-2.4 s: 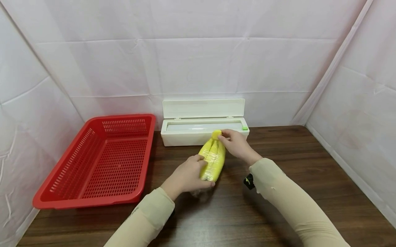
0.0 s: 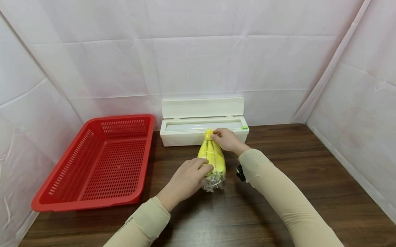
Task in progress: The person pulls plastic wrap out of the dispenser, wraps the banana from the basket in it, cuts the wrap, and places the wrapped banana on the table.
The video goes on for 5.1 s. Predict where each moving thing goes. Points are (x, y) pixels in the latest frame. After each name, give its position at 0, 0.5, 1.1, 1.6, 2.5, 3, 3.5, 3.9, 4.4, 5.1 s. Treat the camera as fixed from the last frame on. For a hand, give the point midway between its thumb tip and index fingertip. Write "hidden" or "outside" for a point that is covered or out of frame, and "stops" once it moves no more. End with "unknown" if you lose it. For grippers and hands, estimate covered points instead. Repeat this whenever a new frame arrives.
right hand: (213, 133) (213, 136) (214, 137) (222, 146) (223, 174) (220, 172) (221, 172) (217, 175) (217, 173) (213, 178)

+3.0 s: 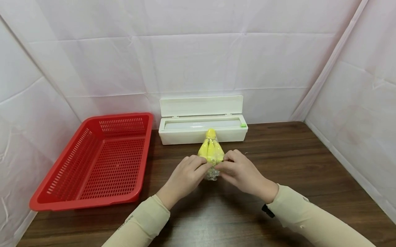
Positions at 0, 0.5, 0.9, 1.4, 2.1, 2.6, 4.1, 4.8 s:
left hand: (211, 165) (207, 168) (209, 168) (212, 176) (209, 168) (209, 169) (211, 168) (210, 165)
right hand: (219, 170) (219, 171) (216, 174) (216, 171) (212, 177) (216, 167) stops

